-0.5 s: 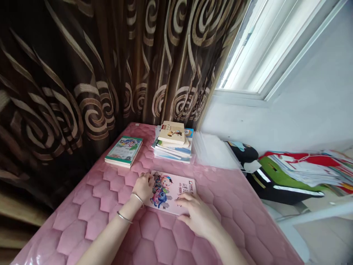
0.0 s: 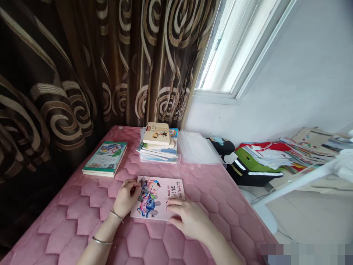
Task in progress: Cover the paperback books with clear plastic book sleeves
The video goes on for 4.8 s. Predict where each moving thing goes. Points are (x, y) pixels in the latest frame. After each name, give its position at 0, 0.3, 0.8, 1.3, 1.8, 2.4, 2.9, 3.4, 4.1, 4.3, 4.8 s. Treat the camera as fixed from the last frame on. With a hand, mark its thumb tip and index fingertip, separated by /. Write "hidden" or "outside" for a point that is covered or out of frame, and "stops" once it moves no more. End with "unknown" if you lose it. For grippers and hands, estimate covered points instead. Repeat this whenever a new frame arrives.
left hand: (138, 187)/(140, 186) (138, 187)/(141, 186) (142, 223)/(150, 204) (142, 187)/(141, 191) (138, 183)/(139, 184) (141, 160)/(141, 162) (145, 154)/(141, 160) (140, 170)/(138, 173) (140, 172)/(139, 171) (145, 180)/(142, 170) (145, 178)/(139, 173)
right hand: (171, 218)/(165, 213) (171, 219)/(165, 211) (172, 214)/(166, 211) (179, 193)/(173, 190) (153, 193)/(145, 187) (153, 195)/(147, 187) (153, 195)/(147, 186) (150, 198)/(146, 187) (152, 195)/(146, 186) stops

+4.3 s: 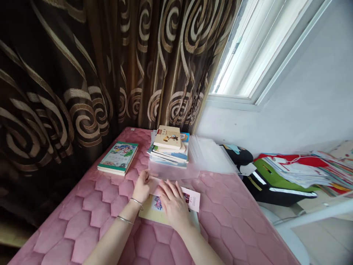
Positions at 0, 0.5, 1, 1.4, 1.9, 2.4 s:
right hand: (162, 198)/(156, 187) (162, 196)/(157, 186) (181, 183)/(186, 172) (186, 183)/(188, 180) stops

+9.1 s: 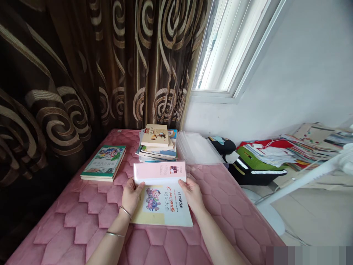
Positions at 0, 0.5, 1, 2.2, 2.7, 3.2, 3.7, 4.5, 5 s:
pink illustrated paperback book: (162, 196) (162, 196) (161, 195) (162, 194) (163, 216) (162, 227) (161, 226) stops
clear plastic book sleeve: (160, 172) (160, 171) (160, 171) (163, 167) (160, 182) (160, 191) (161, 190) (159, 188) (158, 187)
left hand: (145, 181)/(142, 179) (145, 181)/(142, 180) (145, 181)/(142, 179) (165, 228)/(171, 215) (166, 262)/(180, 242) outside (162, 205)/(161, 186) (160, 202)/(159, 186) (161, 192)/(160, 179)

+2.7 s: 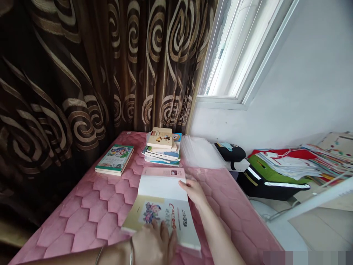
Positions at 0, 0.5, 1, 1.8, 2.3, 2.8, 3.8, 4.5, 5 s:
pink illustrated paperback book: (163, 207) (161, 217) stops
clear plastic book sleeve: (163, 179) (162, 186) stops
left hand: (162, 243)/(176, 230) (166, 259)/(171, 253) (162, 198)/(163, 183) (161, 196)/(162, 182) (163, 187)/(163, 177) (156, 184)/(151, 173) (157, 187)/(155, 175) stops
right hand: (178, 181)/(182, 188) (178, 189)/(186, 198) (178, 189)/(184, 198) (163, 191)/(165, 181) (164, 191)/(166, 183) (162, 191)/(166, 182) (169, 185)/(175, 175) (169, 185)/(176, 175) (159, 183)/(165, 175)

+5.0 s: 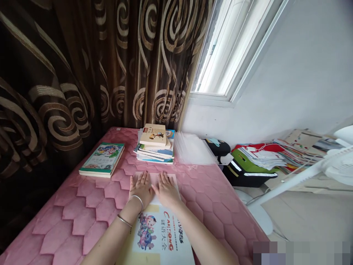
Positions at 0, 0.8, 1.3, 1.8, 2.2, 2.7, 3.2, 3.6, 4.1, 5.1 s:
left hand: (151, 187)/(149, 174) (138, 196)/(136, 185) (137, 195)/(136, 186) (137, 196)/(136, 185) (138, 196)/(136, 186) (138, 196)/(135, 186) (167, 197)/(166, 184) (175, 196)/(172, 185) stops
right hand: (154, 184)/(159, 175) (151, 183)/(158, 175) (133, 171)/(141, 172) (133, 180)/(138, 178) (134, 174)/(137, 174) (170, 195)/(170, 182) (172, 193)/(169, 184) (173, 180)/(176, 179) (174, 182)/(176, 180) (173, 175)/(176, 175)

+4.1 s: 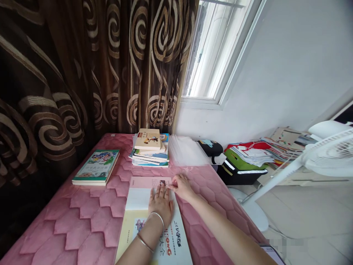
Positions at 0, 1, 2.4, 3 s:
left hand: (172, 200)/(168, 188) (172, 200)/(168, 188) (147, 191)/(144, 178) (146, 185)/(145, 178)
right hand: (170, 186)/(173, 183) (170, 179)/(172, 179) (154, 186)/(157, 178) (165, 187)/(167, 179)

